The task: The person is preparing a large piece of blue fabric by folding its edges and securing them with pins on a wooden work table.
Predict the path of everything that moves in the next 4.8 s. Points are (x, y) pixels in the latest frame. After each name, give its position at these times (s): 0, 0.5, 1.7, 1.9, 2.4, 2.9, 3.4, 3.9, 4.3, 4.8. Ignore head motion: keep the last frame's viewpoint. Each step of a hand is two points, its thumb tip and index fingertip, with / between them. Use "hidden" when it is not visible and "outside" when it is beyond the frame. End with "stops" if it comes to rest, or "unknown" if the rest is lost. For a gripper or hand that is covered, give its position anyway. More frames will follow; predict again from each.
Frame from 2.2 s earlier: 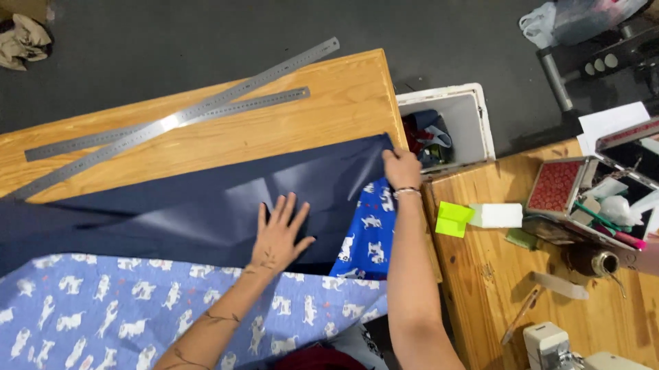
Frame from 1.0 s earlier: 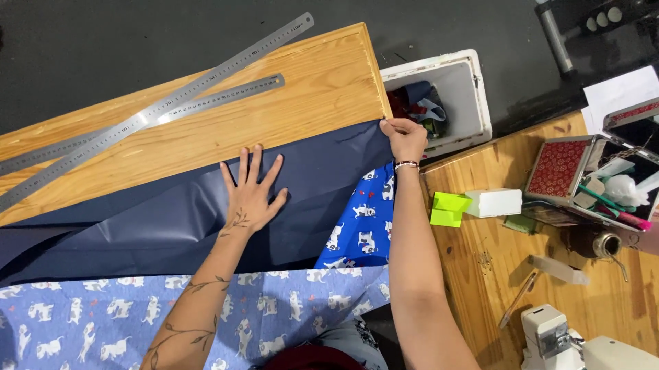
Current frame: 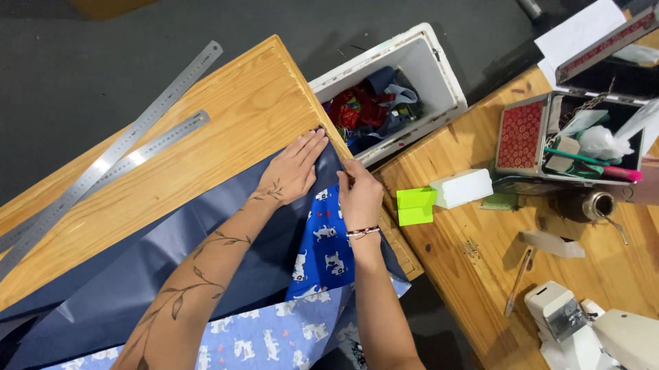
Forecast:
navy and blue dog-print fabric: (221, 288) (243, 290) (249, 291) (246, 293) (249, 297) (245, 295) (273, 287) (276, 294) (265, 303) (245, 313)
left hand: (314, 165)/(329, 139) (313, 165)/(331, 142) (319, 147)/(324, 149) (317, 147)/(320, 150) (327, 155)/(319, 125) (365, 185)/(371, 174) (405, 306)/(396, 293) (409, 295)/(399, 284) (404, 321)/(402, 288) (376, 286)/(375, 279)
right hand: (340, 169)/(343, 161) (365, 219)/(373, 209) (332, 239)/(352, 224) (368, 238)/(360, 231) (386, 237)/(379, 233) (407, 286)/(409, 284) (422, 321)/(423, 324) (402, 333)/(401, 322) (405, 305)/(396, 315) (392, 309)/(384, 309)

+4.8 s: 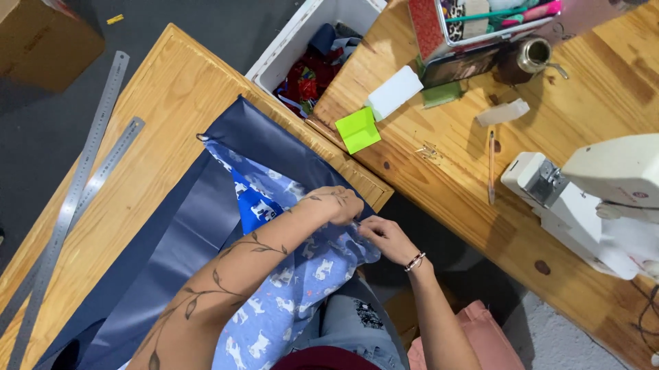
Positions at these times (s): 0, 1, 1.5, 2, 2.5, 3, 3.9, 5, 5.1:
navy and blue dog-print fabric: (221, 272) (180, 281) (182, 282) (193, 265) (204, 261) (230, 238) (167, 284) (168, 260) (167, 261)
left hand: (344, 216)/(341, 210) (272, 146)/(251, 114) (237, 127)/(230, 105) (251, 134)/(238, 103) (264, 133)/(236, 97) (267, 133)/(242, 96) (230, 138)/(225, 115) (215, 110)/(217, 111) (213, 113)/(215, 110)
right hand: (356, 227)/(354, 232) (251, 122)/(267, 121) (272, 108)/(270, 107) (263, 127)/(270, 125) (270, 136)/(277, 131) (406, 141)/(422, 139) (227, 97)/(230, 92) (216, 98)/(220, 98) (220, 97)/(222, 96)

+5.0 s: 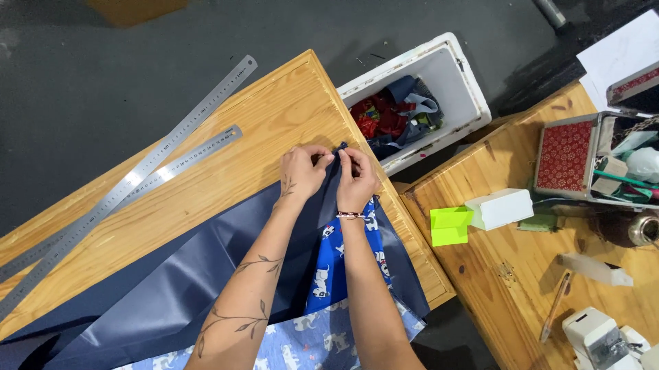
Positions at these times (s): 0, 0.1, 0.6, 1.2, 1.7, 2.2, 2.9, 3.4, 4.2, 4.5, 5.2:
navy and blue dog-print fabric: (232, 303) (232, 305) (240, 304) (222, 318) (148, 363) (150, 367) outside (198, 360) (289, 308) stops
left hand: (330, 156)/(331, 157) (328, 159)/(330, 155) (326, 157)/(332, 154) (324, 156)/(329, 150) (200, 248)/(186, 239) (244, 256)/(235, 234) (243, 272)/(230, 238) (253, 265)/(239, 232) (263, 269)/(247, 233) stops
right hand: (343, 150)/(347, 152) (347, 150)/(350, 151) (352, 149)/(352, 151) (343, 154)/(345, 146) (281, 203)/(319, 156) (274, 212)/(316, 155) (274, 212)/(313, 155) (304, 197)/(338, 151) (511, 277)/(520, 281) (526, 281)/(527, 283) (522, 275)/(523, 280)

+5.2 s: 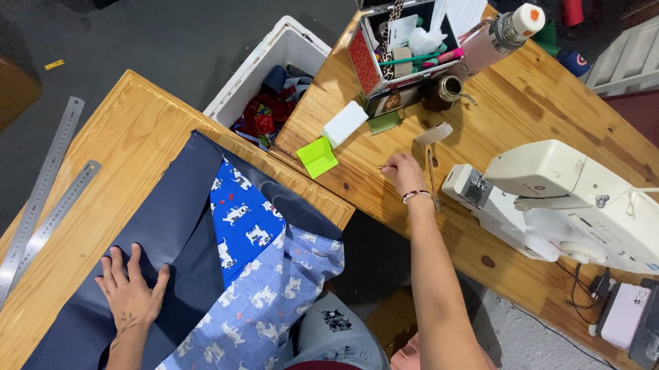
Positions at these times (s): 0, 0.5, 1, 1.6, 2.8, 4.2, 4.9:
navy and blue dog-print fabric: (196, 288) (196, 288) (196, 288) (196, 288) outside outside outside
small bunch of pins: (384, 168) (398, 166) (404, 163) (129, 184) (95, 191) stops
left hand: (166, 270)/(136, 248) (163, 269)/(135, 249) (161, 270)/(133, 248) (157, 273)/(120, 252) (140, 272)/(104, 251) (110, 250)/(105, 250) (100, 252)/(107, 243)
right hand: (384, 168)/(387, 171) (401, 164)/(399, 166) (406, 164)/(404, 169) (127, 186)/(126, 187) (168, 167)/(172, 171) (116, 232)/(106, 233) (102, 244)/(101, 238)

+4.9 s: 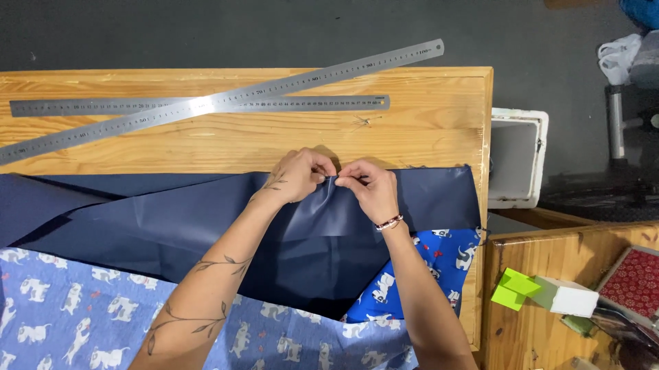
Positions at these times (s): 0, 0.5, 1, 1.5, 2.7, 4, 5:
navy and blue dog-print fabric: (216, 277) (191, 287) (159, 296) (155, 287) (169, 279) (170, 272) (156, 284)
left hand: (325, 178)/(335, 177) (214, 179)/(204, 160) (214, 227)/(184, 189) (207, 226)/(184, 183) (194, 211)/(180, 176) (177, 180)/(172, 177) (155, 173)/(162, 180)
right hand: (336, 177)/(341, 173) (321, 192)/(333, 174) (258, 233)/(263, 194) (295, 201)/(308, 173) (294, 194)/(318, 162) (389, 117)/(391, 115) (187, 177)/(187, 175)

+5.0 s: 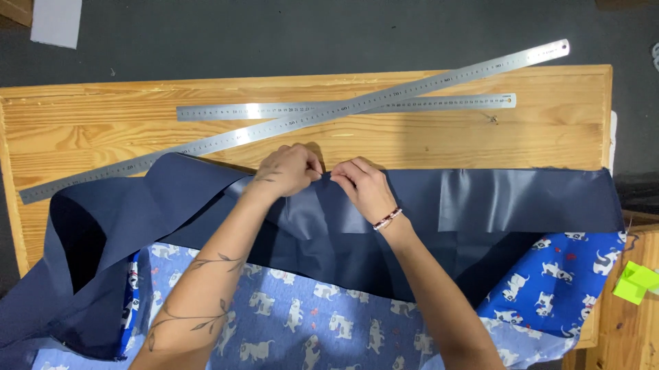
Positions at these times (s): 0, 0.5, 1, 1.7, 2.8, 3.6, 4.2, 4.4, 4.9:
navy and blue dog-print fabric: (304, 277) (301, 272) (289, 281) (214, 315) (243, 333) (253, 305) (255, 288) (222, 298) (244, 296)
left hand: (312, 171)/(316, 177) (315, 172)/(324, 179) (234, 205)/(213, 161) (139, 224)/(161, 212) outside outside outside outside outside
right hand: (334, 175)/(334, 173) (333, 173)/(333, 174) (323, 193)/(327, 190) (195, 242)/(200, 206) (376, 213)/(406, 190) (378, 235)/(417, 210) (333, 235)/(359, 212) (235, 244)/(257, 219) (235, 242)/(254, 215)

